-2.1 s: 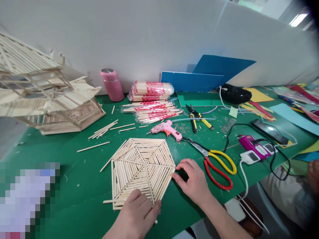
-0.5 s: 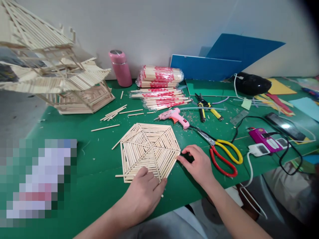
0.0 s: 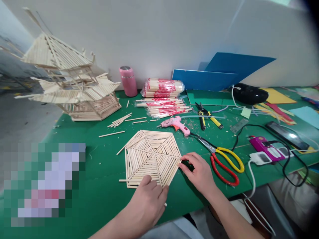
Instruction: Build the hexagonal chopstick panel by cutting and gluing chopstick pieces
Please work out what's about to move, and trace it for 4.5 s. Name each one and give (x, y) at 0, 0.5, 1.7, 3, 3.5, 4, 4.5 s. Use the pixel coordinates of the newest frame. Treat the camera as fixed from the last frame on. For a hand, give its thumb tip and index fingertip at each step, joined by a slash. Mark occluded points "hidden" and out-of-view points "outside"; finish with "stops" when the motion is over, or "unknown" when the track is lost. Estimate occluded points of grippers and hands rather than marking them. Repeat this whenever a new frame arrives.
left hand: (164, 201)/(170, 189) (157, 183)/(166, 170) (175, 138)/(173, 147) (170, 144)/(174, 145) (169, 144)/(175, 144) stops
right hand: (181, 164)/(181, 161) (190, 160)/(186, 157) (185, 149)/(182, 153) (177, 146)/(181, 150) stops

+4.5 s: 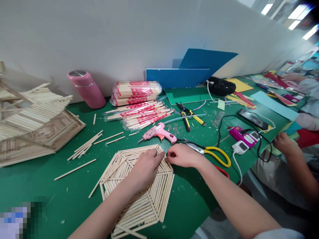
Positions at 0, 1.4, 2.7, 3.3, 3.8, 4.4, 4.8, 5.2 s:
cut chopstick piece: (131, 232) hidden outside (136, 237) (137, 238) outside stops
left hand: (158, 162)/(165, 155) (157, 162)/(166, 157) outside/(132, 232) outside outside (95, 211)/(92, 221) (99, 204)/(96, 215) (89, 199)/(89, 202)
right hand: (167, 160)/(171, 162) (171, 160)/(171, 163) (185, 184)/(184, 182) (182, 187)/(181, 186) (182, 189)/(181, 187) stops

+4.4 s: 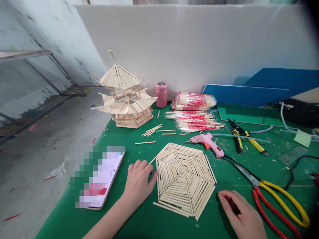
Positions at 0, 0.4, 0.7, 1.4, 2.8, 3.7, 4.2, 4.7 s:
cut chopstick piece: (158, 155) (158, 154) (157, 155) (153, 159) (156, 172) (157, 174) (154, 178) (154, 188)
left hand: (156, 170)/(152, 175) (157, 168)/(154, 174) (153, 161)/(151, 163) (147, 168)/(146, 173) (154, 180)/(153, 186) (155, 178)/(154, 186) (153, 175)/(150, 185) (166, 154)/(166, 157)
right hand: (222, 200)/(220, 197) (221, 199)/(220, 197) (221, 200)/(219, 197) (222, 199)/(219, 196) (223, 201)/(222, 198) (222, 200)/(221, 197) (222, 196)/(219, 196) (213, 168)/(212, 163)

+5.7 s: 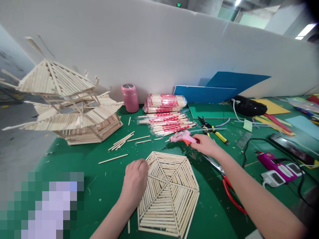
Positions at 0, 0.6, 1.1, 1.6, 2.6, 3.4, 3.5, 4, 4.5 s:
pink hot glue gun: (183, 137) (236, 80) (202, 120) (194, 124) (177, 131) (197, 146) (198, 149) (204, 134) (171, 145)
red and yellow handled scissors: (227, 182) (227, 182) (227, 182) (227, 182) (229, 178) (231, 174) stops
cut chopstick piece: (149, 163) (148, 161) (142, 159) (176, 162) (175, 155) hidden hidden hidden (150, 176)
left hand: (146, 167)/(149, 167) (146, 164)/(148, 166) (139, 163)/(141, 164) (180, 169)/(185, 166) (188, 156)/(189, 157) (201, 175)/(199, 181) (202, 178)/(198, 183) (151, 175)/(157, 167) (145, 182)/(153, 177)
right hand: (192, 145)/(192, 145) (230, 101)/(225, 95) (202, 133)/(200, 126) unknown

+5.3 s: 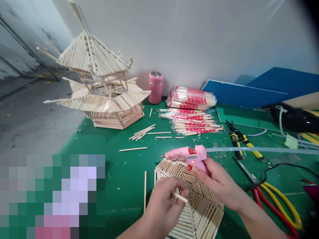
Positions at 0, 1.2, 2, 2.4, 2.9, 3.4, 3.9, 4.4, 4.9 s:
pink hot glue gun: (191, 157) (201, 151) (199, 156) (199, 156) (219, 152) (191, 162) (183, 161) stops
cut chopstick piece: (178, 197) (193, 172) (190, 176) (190, 175) (196, 178) (191, 198) stops
left hand: (184, 191)/(185, 191) (222, 179)/(213, 171) (224, 184)/(211, 180) (224, 183)/(212, 181) (218, 196)/(212, 182) (184, 198)/(185, 195) stops
right hand: (195, 171)/(187, 159) (244, 149)/(237, 147) (235, 147)/(229, 149) (233, 151)/(226, 145) (215, 164)/(205, 160) (194, 175)/(190, 180) (186, 172)/(183, 179) (187, 173)/(188, 180) (187, 174)/(188, 181)

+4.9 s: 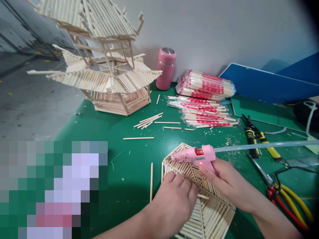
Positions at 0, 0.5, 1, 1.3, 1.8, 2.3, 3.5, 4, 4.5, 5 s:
cut chopstick piece: (201, 196) (201, 196) (204, 193) (205, 189) stops
right hand: (201, 171)/(201, 179) (200, 171)/(198, 177) (205, 169)/(206, 177) (201, 171)/(203, 180) (201, 170)/(201, 179) (203, 168)/(205, 177) (202, 171)/(200, 179) (202, 171)/(201, 178) (203, 167)/(195, 167) (202, 170)/(200, 176)

